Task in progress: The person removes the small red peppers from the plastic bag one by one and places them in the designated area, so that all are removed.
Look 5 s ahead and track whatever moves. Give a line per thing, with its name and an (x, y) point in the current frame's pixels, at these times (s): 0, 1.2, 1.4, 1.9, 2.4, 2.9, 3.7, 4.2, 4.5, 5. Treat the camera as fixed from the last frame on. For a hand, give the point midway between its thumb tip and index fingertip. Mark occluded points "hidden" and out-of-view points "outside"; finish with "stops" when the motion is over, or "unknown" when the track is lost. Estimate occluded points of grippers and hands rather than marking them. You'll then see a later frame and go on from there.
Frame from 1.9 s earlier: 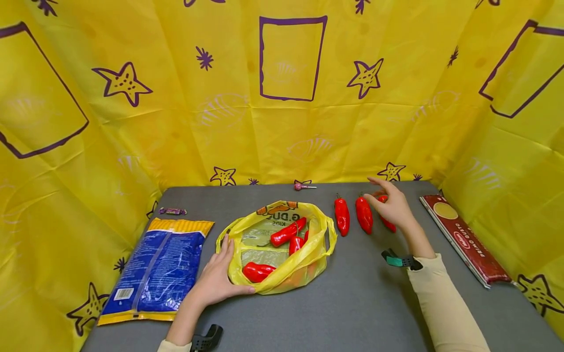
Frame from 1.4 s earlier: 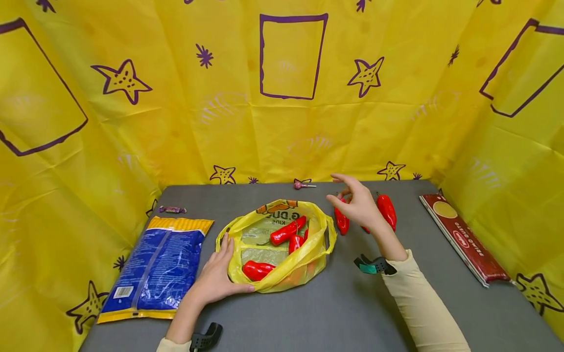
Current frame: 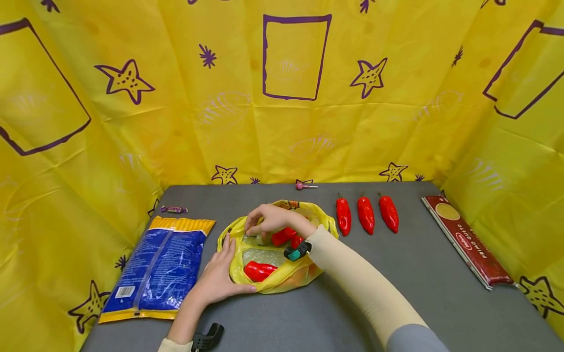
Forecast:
small red pepper: (260, 271) (261, 273) (261, 272) (263, 266) (265, 263) (270, 254) (269, 234) (280, 226) (295, 227) (323, 229)
right hand: (243, 236) (247, 272) (246, 271) (247, 270) (246, 266) (250, 255) (250, 223) (264, 213) (282, 212) (311, 212)

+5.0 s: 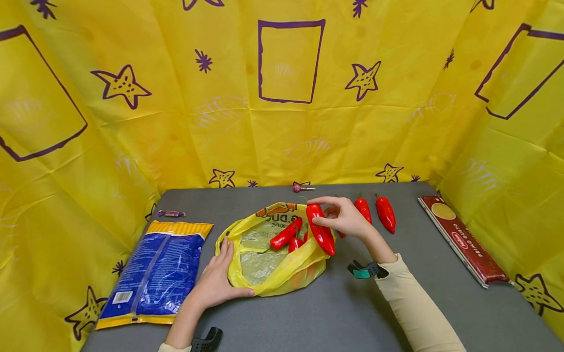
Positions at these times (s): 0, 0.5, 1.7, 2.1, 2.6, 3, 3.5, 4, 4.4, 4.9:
small red pepper: (321, 230) (343, 223) (408, 215) stops
right hand: (308, 213) (334, 206) (403, 201) (404, 202) (403, 200) (403, 201) (406, 195) (392, 189) (366, 185) (314, 206)

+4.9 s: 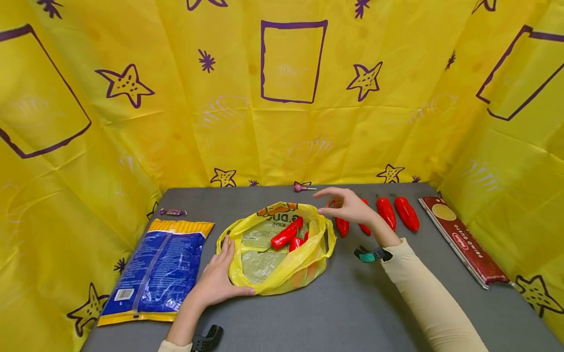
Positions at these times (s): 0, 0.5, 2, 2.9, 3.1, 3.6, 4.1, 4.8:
small red pepper: (287, 234) (287, 234) (285, 236) (279, 233) (276, 230) (276, 230) (277, 231) (272, 227)
right hand: (315, 206) (283, 206) (272, 236) (261, 239) (257, 234) (256, 233) (257, 237) (252, 234)

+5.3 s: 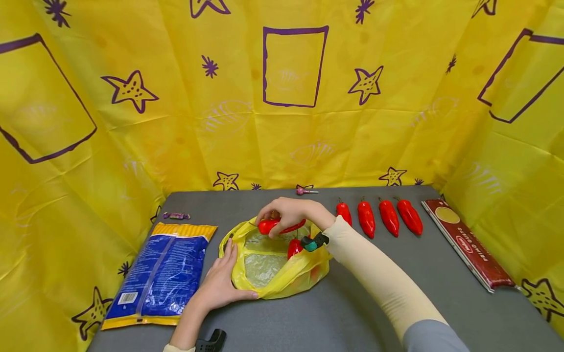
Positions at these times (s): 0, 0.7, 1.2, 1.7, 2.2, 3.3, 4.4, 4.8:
small red pepper: (280, 226) (291, 226) (302, 224) (327, 224) (351, 247) (357, 266) stops
right hand: (259, 232) (272, 220) (291, 210) (319, 210) (344, 232) (350, 252) (351, 247) (357, 241)

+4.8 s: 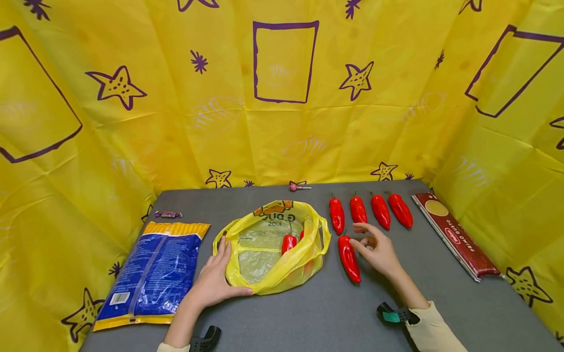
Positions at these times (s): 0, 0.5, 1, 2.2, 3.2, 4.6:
small red pepper: (288, 244) (288, 244) (288, 244) (288, 244) (280, 251) (275, 241)
right hand: (350, 236) (335, 220) (302, 202) (276, 225) (269, 245) (264, 228)

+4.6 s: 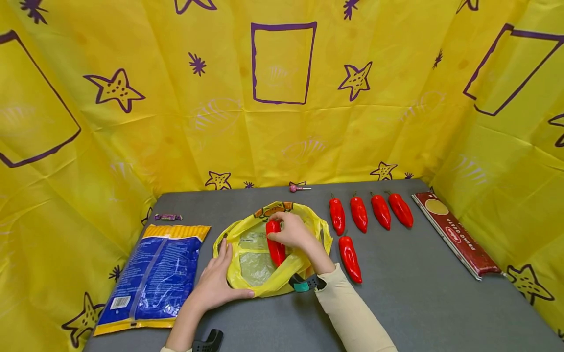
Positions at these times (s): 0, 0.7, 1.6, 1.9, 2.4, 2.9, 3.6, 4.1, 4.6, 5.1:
small red pepper: (276, 242) (279, 233) (333, 234) (359, 240) (375, 258) stops
right hand: (265, 229) (267, 217) (326, 218) (354, 223) (368, 244) (368, 245) (370, 244) (371, 237) (341, 224) (297, 215)

